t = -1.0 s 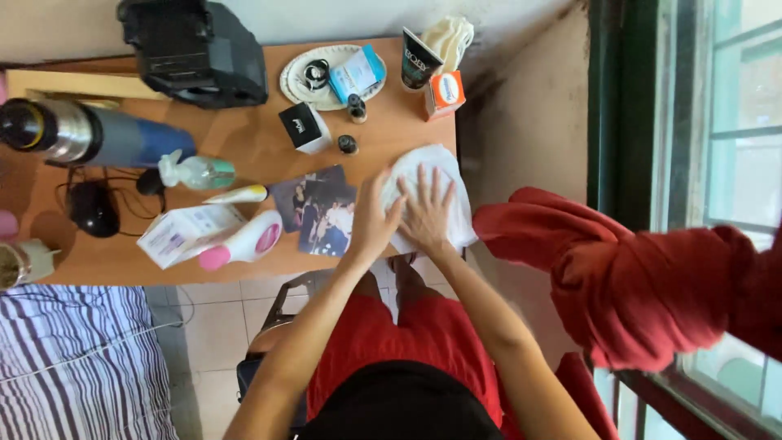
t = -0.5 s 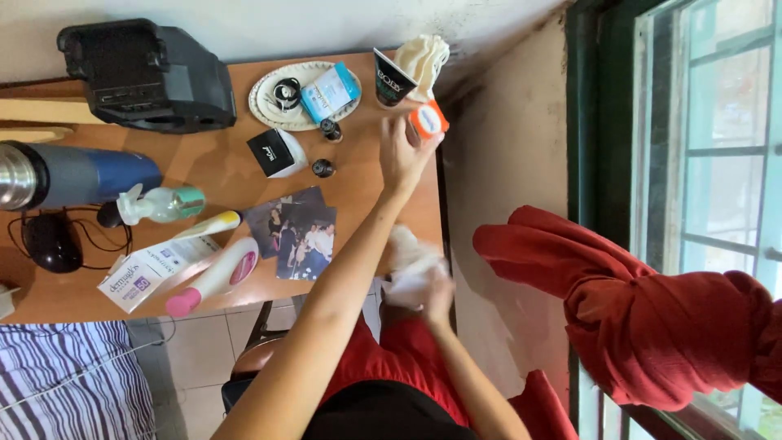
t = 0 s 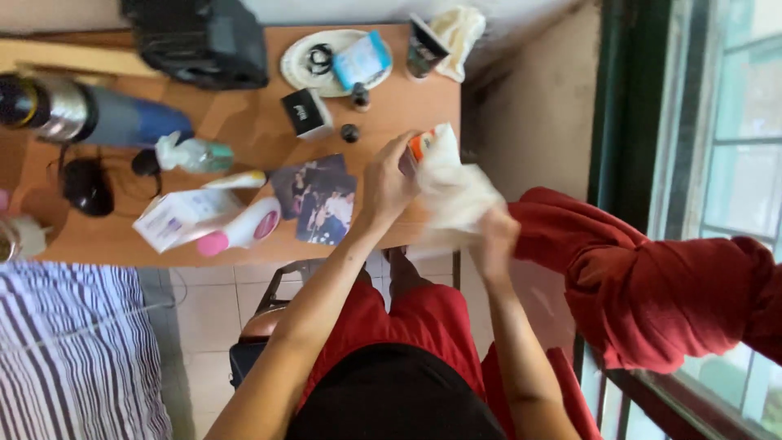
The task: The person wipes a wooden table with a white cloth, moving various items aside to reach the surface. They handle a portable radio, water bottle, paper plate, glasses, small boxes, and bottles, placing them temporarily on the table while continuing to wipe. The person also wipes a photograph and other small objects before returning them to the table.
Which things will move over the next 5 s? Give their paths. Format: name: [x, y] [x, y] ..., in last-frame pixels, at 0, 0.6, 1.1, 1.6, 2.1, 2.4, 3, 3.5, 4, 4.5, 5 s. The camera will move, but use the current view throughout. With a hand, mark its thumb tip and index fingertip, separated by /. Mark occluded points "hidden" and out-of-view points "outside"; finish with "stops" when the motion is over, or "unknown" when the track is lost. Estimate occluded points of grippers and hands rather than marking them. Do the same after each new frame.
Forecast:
white cloth: [455, 193] [394, 282] [418, 166] [433, 119] [449, 243] [445, 259] [453, 208] [488, 296] [454, 309] [381, 300] [368, 295]
small orange and white box: [419, 149] [399, 233] [312, 186] stops
black squeeze tube: [423, 50] [423, 50] [423, 50] [427, 57] [429, 108] [398, 228] [367, 261] [376, 243] [387, 190] stops
left hand: [439, 174]/[424, 138] [410, 238]/[385, 213] [339, 189]/[298, 172] [416, 42]/[429, 40] [425, 125]/[417, 99] [409, 232]/[400, 212] [376, 265]/[369, 247] [387, 251]/[383, 233] [412, 226]/[413, 195] [372, 298]/[362, 300] [362, 297]/[362, 291]
right hand: [480, 210]/[479, 209] [411, 222]/[399, 225] [384, 214]/[409, 169] [403, 121]/[408, 93] [481, 233]/[464, 237] [459, 238]/[464, 215] [446, 178]/[434, 141] [489, 270]/[499, 273] [491, 277]/[482, 279] [445, 164]/[455, 161] [470, 178]/[475, 175]

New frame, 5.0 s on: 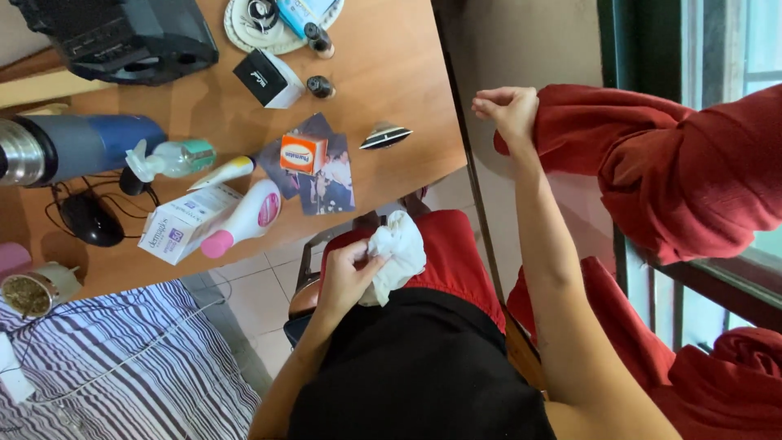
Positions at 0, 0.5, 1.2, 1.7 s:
white cloth: [393, 254] [395, 260] [401, 253] [391, 209]
left hand: [388, 257]/[386, 251] [389, 262]/[387, 248] [395, 253]/[390, 247] [438, 245]/[448, 200]
right hand: [471, 100]/[476, 94] [429, 28]/[422, 28] [471, 170]/[465, 174] [511, 257]/[506, 241]

